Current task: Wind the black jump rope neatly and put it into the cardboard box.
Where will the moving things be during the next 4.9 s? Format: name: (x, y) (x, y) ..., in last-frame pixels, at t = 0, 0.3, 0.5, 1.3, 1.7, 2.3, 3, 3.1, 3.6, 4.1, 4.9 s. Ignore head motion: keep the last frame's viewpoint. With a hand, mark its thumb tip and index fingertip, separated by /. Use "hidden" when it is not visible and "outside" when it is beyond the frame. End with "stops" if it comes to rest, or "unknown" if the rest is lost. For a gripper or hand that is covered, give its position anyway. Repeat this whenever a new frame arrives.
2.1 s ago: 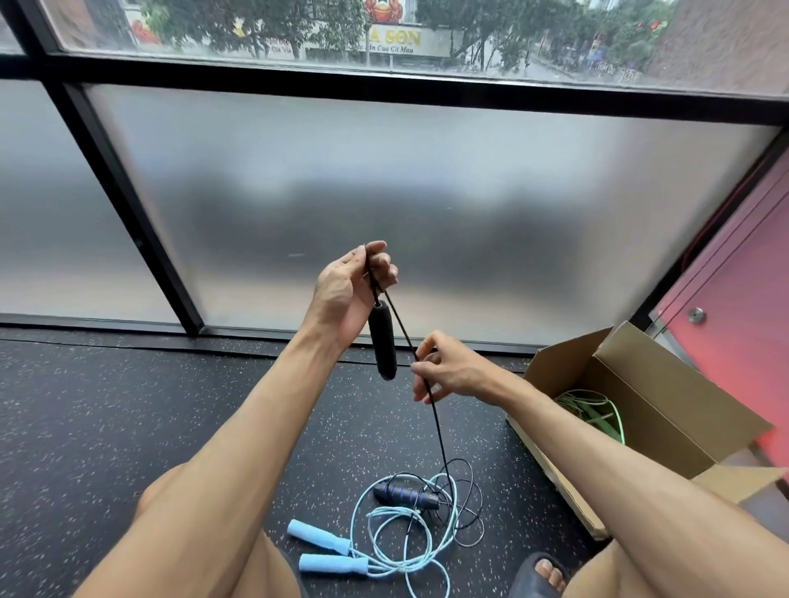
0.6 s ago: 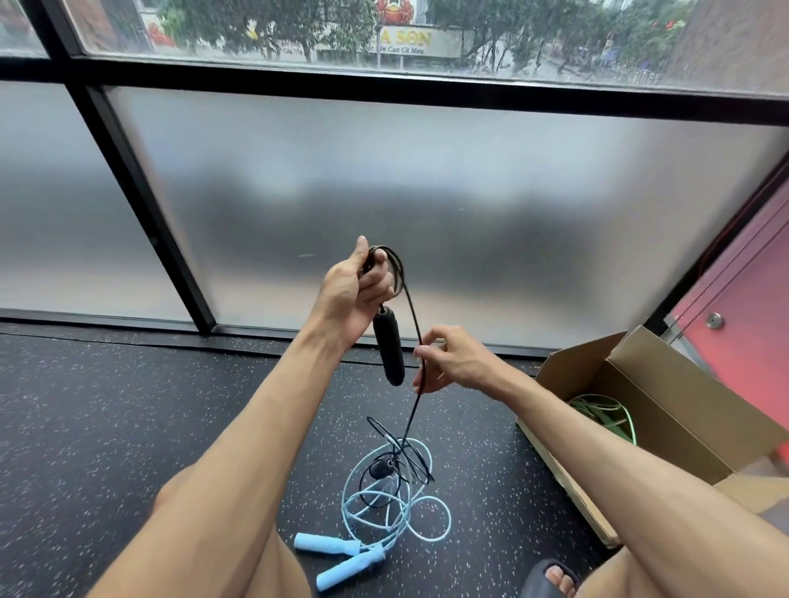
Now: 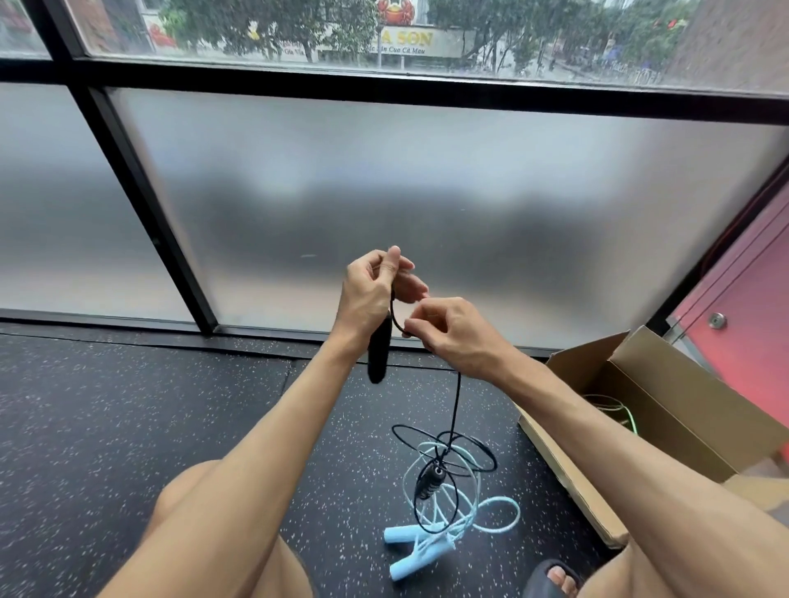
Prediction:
black jump rope: (401, 330) (430, 365) (415, 352) (413, 338) (415, 346) (406, 362) (384, 346) (373, 350) (375, 345) (394, 342) (377, 342)
light blue jump rope: (441, 512) (435, 491) (429, 473) (419, 484) (410, 492) (378, 550) (428, 540) (438, 540) (453, 551) stops
left hand: (399, 254)/(410, 275) (433, 296)/(422, 328) (430, 305)/(413, 333) (395, 262)/(399, 287) (385, 251)/(395, 272) (395, 261)/(406, 282) (290, 259)/(304, 269) (269, 255)/(286, 263) (334, 256)/(341, 271) (368, 245)/(378, 263) (370, 308)/(374, 332)
right hand: (409, 321)/(411, 337) (431, 317)/(436, 317) (430, 333)/(435, 321) (423, 377)/(422, 381) (425, 352)/(426, 361) (410, 445)/(414, 425) (513, 466)/(515, 468) (529, 472)/(531, 471) (487, 430)/(472, 414) (393, 399)/(401, 369) (442, 293)/(452, 303)

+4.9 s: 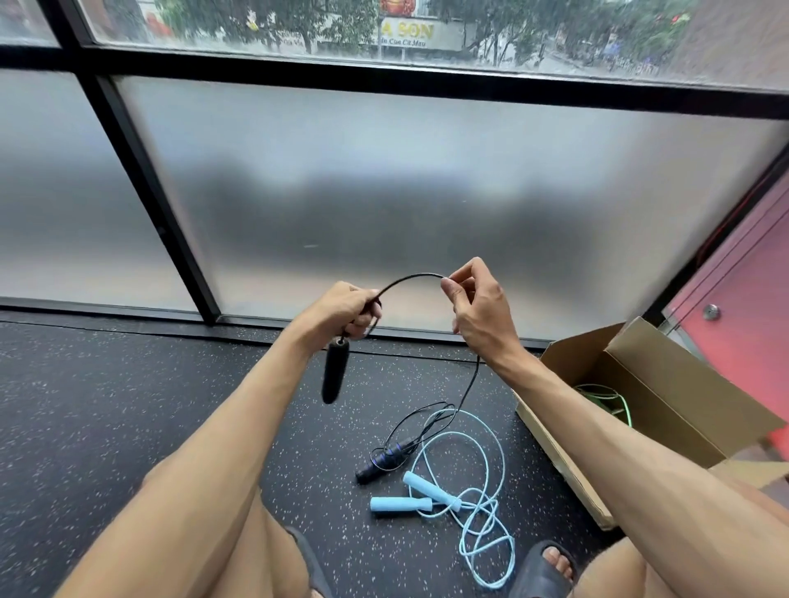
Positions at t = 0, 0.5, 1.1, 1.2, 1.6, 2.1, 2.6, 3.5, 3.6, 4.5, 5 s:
black jump rope: (382, 327) (406, 320) (377, 333) (381, 338) (409, 335) (407, 329) (394, 317) (395, 329) (412, 362) (409, 341) (410, 337)
light blue jump rope: (461, 498) (461, 498) (461, 498) (461, 498) (461, 498) (461, 498) (442, 496) (424, 491) (414, 480) (420, 468) (416, 462)
left hand: (375, 295)/(379, 317) (396, 258)/(404, 286) (347, 240)/(367, 256) (362, 248)/(374, 267) (415, 290)/(415, 324) (401, 265)/(391, 292) (381, 249)/(375, 273) (381, 257)/(389, 282) (398, 278)/(398, 304) (396, 265)/(389, 290) (386, 261)/(381, 277)
right hand: (445, 279)/(455, 289) (442, 309)/(443, 316) (406, 355)/(411, 358) (403, 345)/(405, 349) (432, 292)/(435, 306) (422, 327)/(427, 336) (401, 367)/(406, 357) (407, 314)/(403, 328) (416, 304)/(411, 315) (422, 360)/(416, 360) (435, 363)/(433, 356)

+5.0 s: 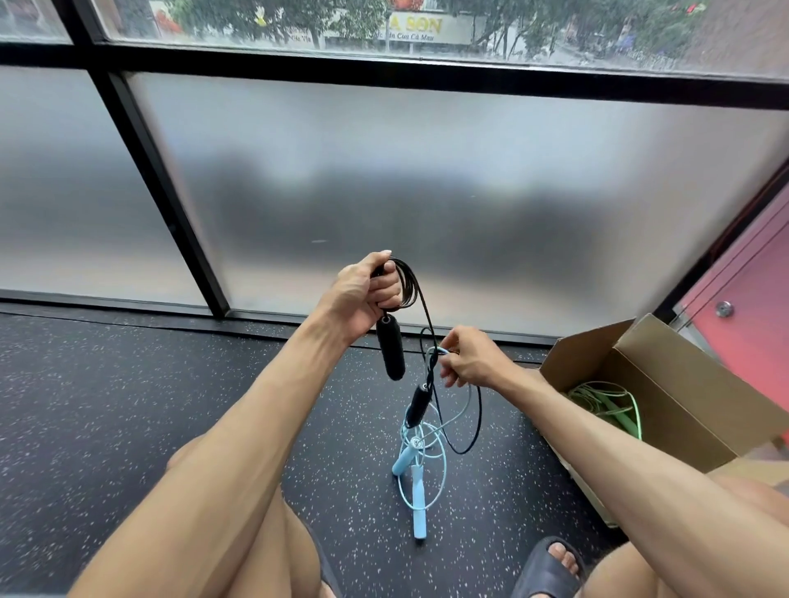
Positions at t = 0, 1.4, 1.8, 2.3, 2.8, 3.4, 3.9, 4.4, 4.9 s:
black jump rope: (417, 330) (448, 338) (444, 321) (442, 320) (434, 344) (416, 341) (405, 345) (394, 383) (413, 392)
light blue jump rope: (423, 454) (377, 448) (372, 463) (387, 457) (380, 456) (375, 456) (372, 448) (391, 446) (376, 463)
left hand: (393, 255)/(388, 270) (421, 346)/(412, 371) (421, 296)/(418, 309) (404, 257)/(376, 274) (416, 255)/(388, 277) (423, 257)/(390, 274) (407, 258)/(378, 275) (416, 353)/(401, 354) (442, 354)/(417, 354)
right hand: (442, 357)/(440, 350) (505, 265)/(489, 267) (509, 257)/(495, 256) (515, 312)/(500, 313) (499, 365)/(481, 360) (431, 397)/(428, 366) (423, 383)/(427, 383) (471, 278)/(472, 289) (458, 315)/(445, 310)

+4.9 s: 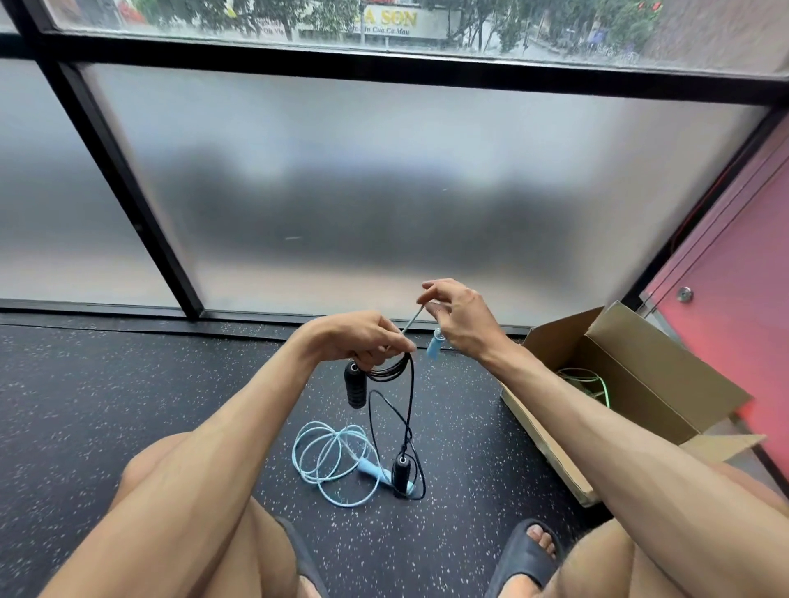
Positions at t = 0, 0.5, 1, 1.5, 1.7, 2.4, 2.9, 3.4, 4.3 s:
black jump rope: (387, 385) (394, 341) (390, 332) (423, 333) (427, 340) (424, 344) (417, 331) (431, 303) (434, 325)
left hand: (415, 346)/(390, 346) (389, 259)/(365, 279) (361, 262)/(360, 290) (428, 327)/(409, 350) (440, 338)/(418, 352) (430, 330)/(420, 345) (416, 338)/(401, 352) (413, 309)/(410, 331) (439, 309)/(430, 321)
right hand: (432, 307)/(418, 303) (432, 414)/(409, 401) (416, 363)/(420, 367) (442, 308)/(438, 312) (445, 310)/(443, 317) (427, 361)/(427, 349) (466, 303)/(480, 297) (469, 316)/(471, 316) (447, 328)/(439, 321)

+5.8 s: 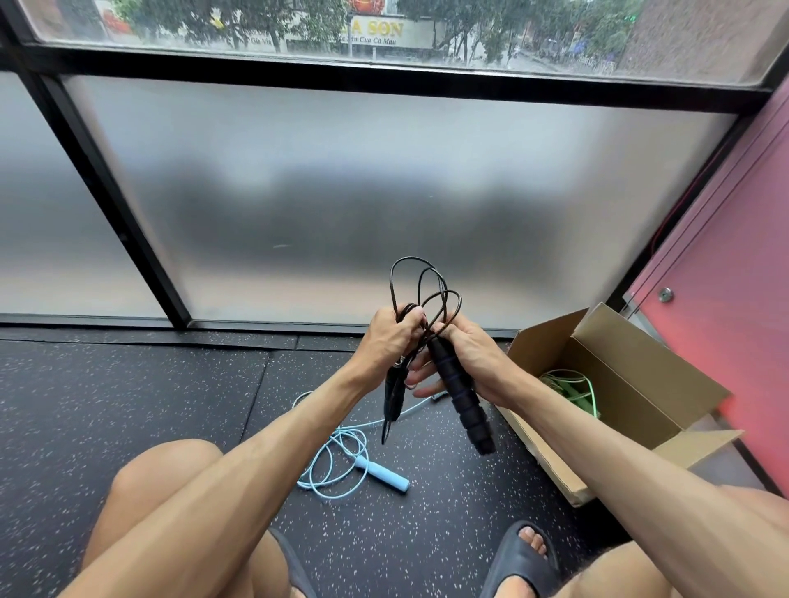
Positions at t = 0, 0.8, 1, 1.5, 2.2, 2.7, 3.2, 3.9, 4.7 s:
black jump rope: (423, 335) (423, 346) (417, 342) (399, 333) (402, 306) (322, 352) (308, 348) (371, 334) (321, 342)
left hand: (421, 310)/(421, 328) (419, 317)/(421, 336) (405, 311)/(406, 328) (374, 310)/(373, 312) (302, 275)/(315, 292) (168, 336)/(175, 332) (274, 287)/(269, 305) (341, 260)/(323, 287) (201, 297)/(203, 295)
right hand: (433, 326)/(427, 334) (428, 325)/(445, 338) (443, 343)/(442, 341) (462, 352)/(437, 319) (498, 292)/(492, 302) (606, 364)/(601, 370) (486, 414)/(493, 414) (388, 373)/(384, 396) (441, 370)/(434, 400)

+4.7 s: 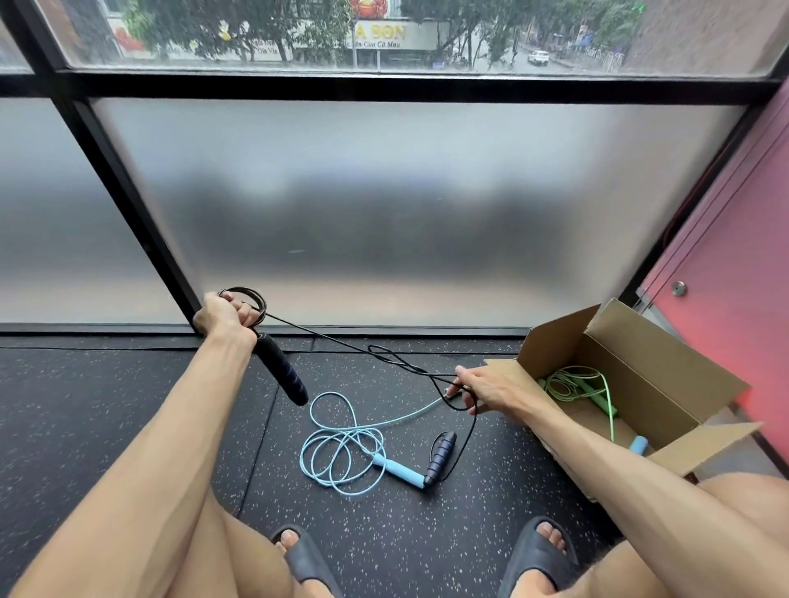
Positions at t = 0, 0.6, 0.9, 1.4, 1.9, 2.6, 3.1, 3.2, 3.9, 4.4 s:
black jump rope: (339, 343) (355, 328) (365, 334) (364, 351) (367, 365) (409, 330) (424, 341) (420, 344) (419, 403) (428, 418)
left hand: (225, 302)/(228, 300) (186, 310)/(198, 306) (153, 326)/(173, 328) (129, 336)/(148, 349) (191, 273)/(232, 288) (379, 289)/(391, 320) (426, 338)/(416, 350) (419, 336)/(409, 347) (415, 394)/(407, 399) (427, 404)/(417, 406)
right hand: (455, 367)/(449, 397) (510, 342)/(511, 348) (564, 348)/(549, 345) (610, 351)/(593, 334) (525, 373)/(525, 370) (467, 330)/(464, 340) (469, 331)/(464, 340) (471, 340)/(468, 339) (482, 475)/(478, 461) (488, 478)/(486, 469)

